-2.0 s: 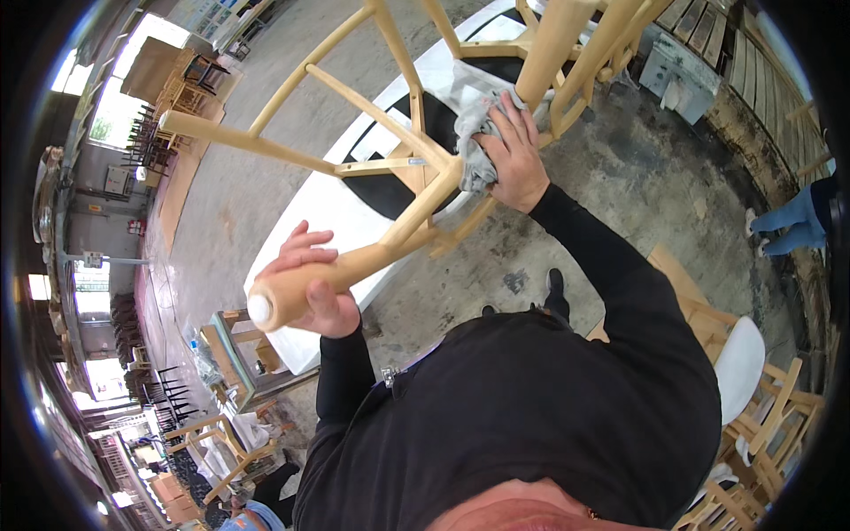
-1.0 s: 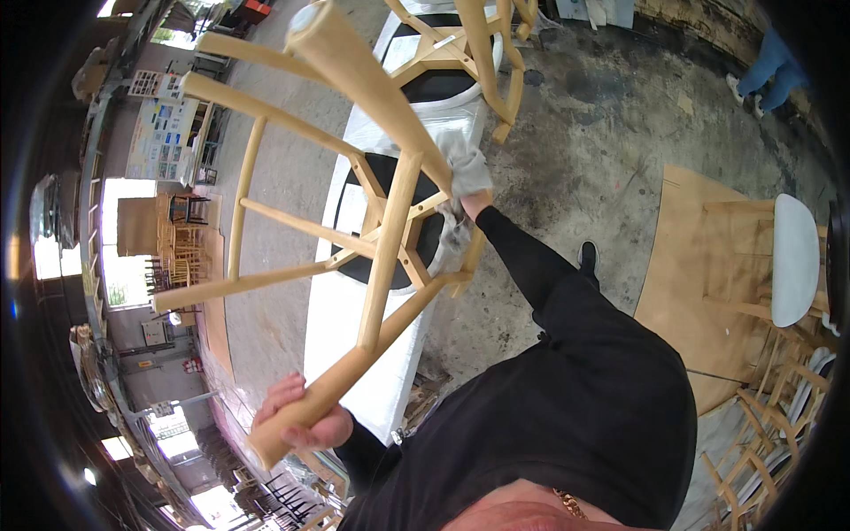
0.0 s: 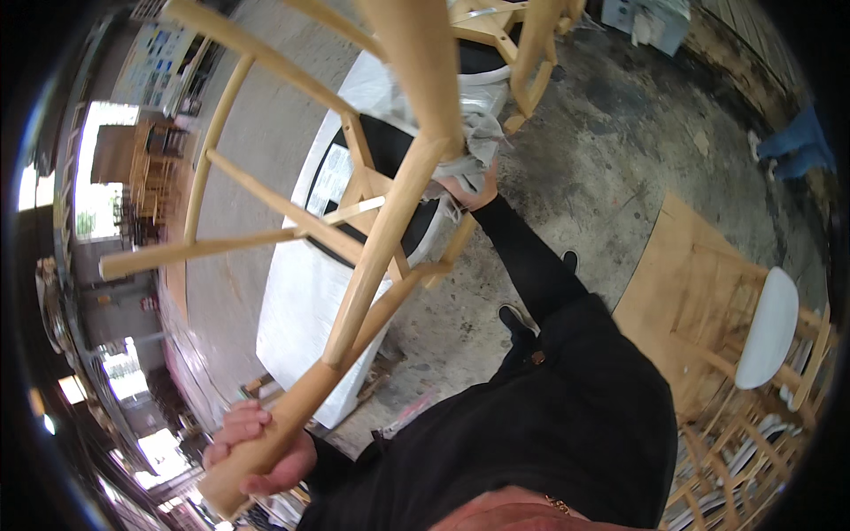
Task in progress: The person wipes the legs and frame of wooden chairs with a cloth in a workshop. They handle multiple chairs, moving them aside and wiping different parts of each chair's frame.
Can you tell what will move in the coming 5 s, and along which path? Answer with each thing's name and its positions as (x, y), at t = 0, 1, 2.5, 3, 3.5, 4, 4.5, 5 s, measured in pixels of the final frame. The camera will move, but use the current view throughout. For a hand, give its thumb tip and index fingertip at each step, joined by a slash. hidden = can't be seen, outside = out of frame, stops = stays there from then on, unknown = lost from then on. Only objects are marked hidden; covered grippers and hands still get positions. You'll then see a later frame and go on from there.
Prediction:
grey cloth: (467, 149) (286, 398) (438, 351) (351, 426) (139, 315) (172, 229) (136, 227) (169, 370)
wooden chair with padded seat: (372, 212) (265, 378) (248, 421) (278, 418) (259, 356) (227, 316) (232, 315) (227, 321)
left hand: (242, 489)/(216, 438) (194, 454)/(175, 399) (281, 483)/(230, 427) (332, 422)/(330, 387) (113, 319)/(111, 311) (172, 229)/(158, 244) (102, 250)/(101, 235) (133, 363)/(125, 349)
right hand: (430, 173)/(459, 120) (304, 422)/(249, 391) (434, 372)/(415, 355) (404, 476)/(332, 472) (342, 411)/(311, 395) (324, 424)/(303, 407) (333, 423)/(307, 407) (321, 422)/(303, 403)

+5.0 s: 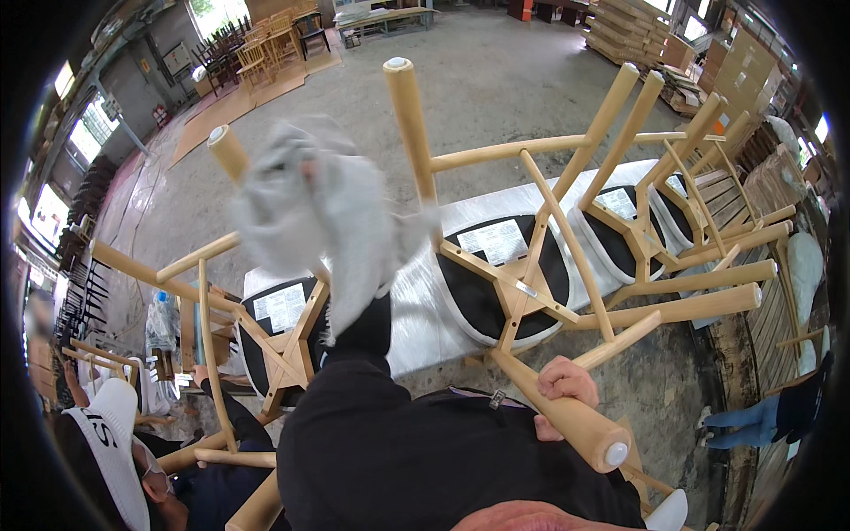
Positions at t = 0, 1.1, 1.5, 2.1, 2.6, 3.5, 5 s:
grey cloth: (319, 219) (406, 89) (447, 186) (423, 176) (427, 187) (441, 235) (479, 175)
wooden chair with padded seat: (521, 284) (503, 280) (509, 280) (509, 270) (515, 259) (522, 256) (553, 266)
left hand: (295, 150)/(281, 121) (407, 51)/(408, 48) (458, 159)/(446, 144) (431, 143)/(421, 139) (452, 183)/(441, 171) (447, 204)/(425, 197) (513, 205)/(511, 193)

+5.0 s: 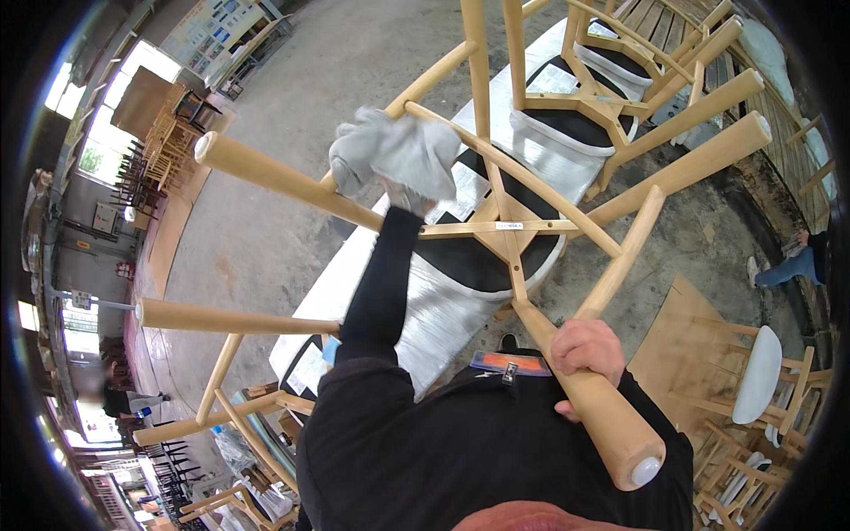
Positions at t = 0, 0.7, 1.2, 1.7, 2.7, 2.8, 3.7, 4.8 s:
grey cloth: (396, 153) (395, 97) (406, 123) (406, 125) (410, 101) (389, 118) (435, 82) (449, 149)
wooden chair with padded seat: (505, 223) (508, 214) (513, 208) (513, 208) (477, 232) (484, 229) (491, 228) (499, 244)
left hand: (447, 159)/(438, 149) (427, 101)/(429, 81) (422, 98)/(426, 72) (423, 92)/(423, 69) (465, 89)/(458, 80) (439, 106)/(429, 105) (486, 83)/(474, 72) (428, 101)/(444, 102)

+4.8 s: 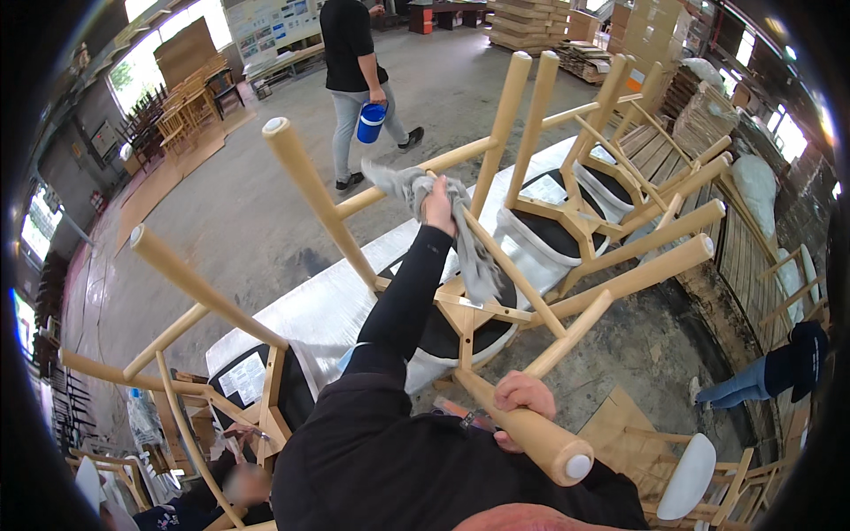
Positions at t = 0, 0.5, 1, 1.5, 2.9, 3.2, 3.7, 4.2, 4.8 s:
grey cloth: (445, 219) (415, 353) (557, 408) (571, 338) (552, 144) (541, 149) (540, 91) (550, 96) (525, 143)
wooden chair with padded seat: (467, 303) (514, 319) (527, 318) (553, 300) (516, 291) (517, 298) (507, 288) stops
left hand: (443, 174)/(455, 179) (398, 337)/(408, 330) (551, 412)/(557, 413) (493, 398)/(472, 401) (369, 452)/(373, 440) (371, 470)/(374, 460) (352, 475)/(352, 458) (368, 460)/(367, 446) (365, 472)/(364, 453)
right hand: (488, 433)/(506, 405) (503, 436)/(509, 400) (553, 422)/(548, 392) (566, 332)/(576, 298) (569, 107)/(555, 109) (568, 107)/(555, 100) (524, 87)/(528, 59) (559, 70)/(548, 65) (508, 126)/(513, 124)

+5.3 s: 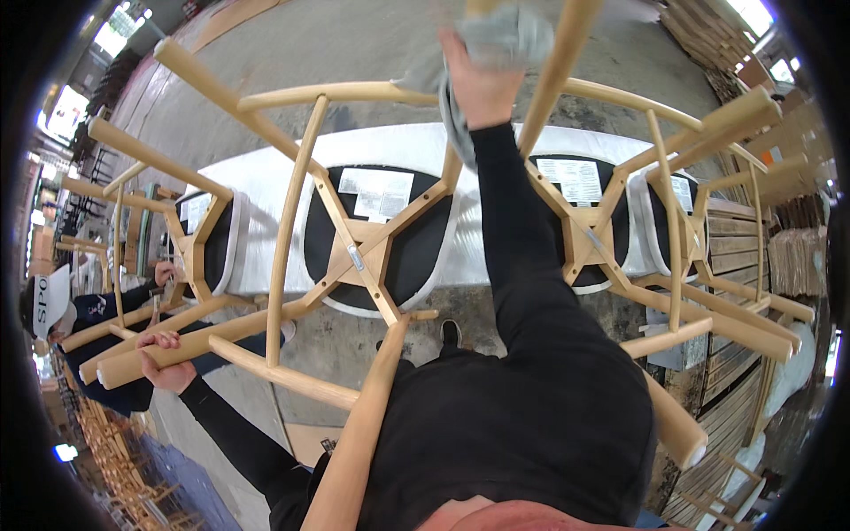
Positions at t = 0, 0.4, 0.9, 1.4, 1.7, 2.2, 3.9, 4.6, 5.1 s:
grey cloth: (478, 56) (453, 183) (465, 187) (393, 244) (377, 272) (332, 233) (367, 300) (334, 275) (357, 255)
left hand: (138, 351)/(149, 335) (132, 356)/(144, 336) (128, 365)/(139, 338) (131, 365)/(143, 340) (135, 369)/(146, 343) unknown
right hand: (439, 48)/(459, 36) (436, 156)/(457, 144) (448, 177)/(468, 163) (348, 274)/(355, 238) (361, 314)/(361, 300) (348, 262)/(330, 239) (378, 293)/(360, 284) (343, 266)/(339, 259) (384, 242)/(381, 232)

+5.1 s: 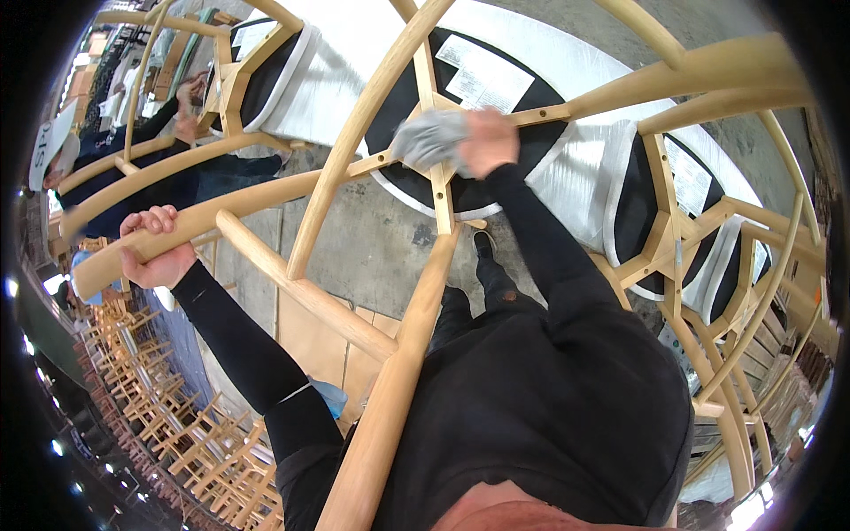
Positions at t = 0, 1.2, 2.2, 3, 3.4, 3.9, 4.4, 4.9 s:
grey cloth: (430, 138) (504, 109) (443, 93) (432, 93) (427, 93) (437, 100) (544, 133) (456, 178)
left hand: (120, 256)/(135, 219) (119, 243)/(134, 208) (115, 248)/(132, 212) (110, 250)/(126, 211) (115, 250)/(130, 214) (111, 238)/(126, 202) (104, 232)/(123, 203) (107, 225)/(126, 201)
right hand: (468, 135)/(468, 123) (512, 97)/(531, 82) (458, 108)/(466, 99) (423, 15)/(439, 21) (423, 95)/(434, 91) (448, 116)/(452, 105) (518, 113)/(536, 121) (442, 206)/(452, 188)

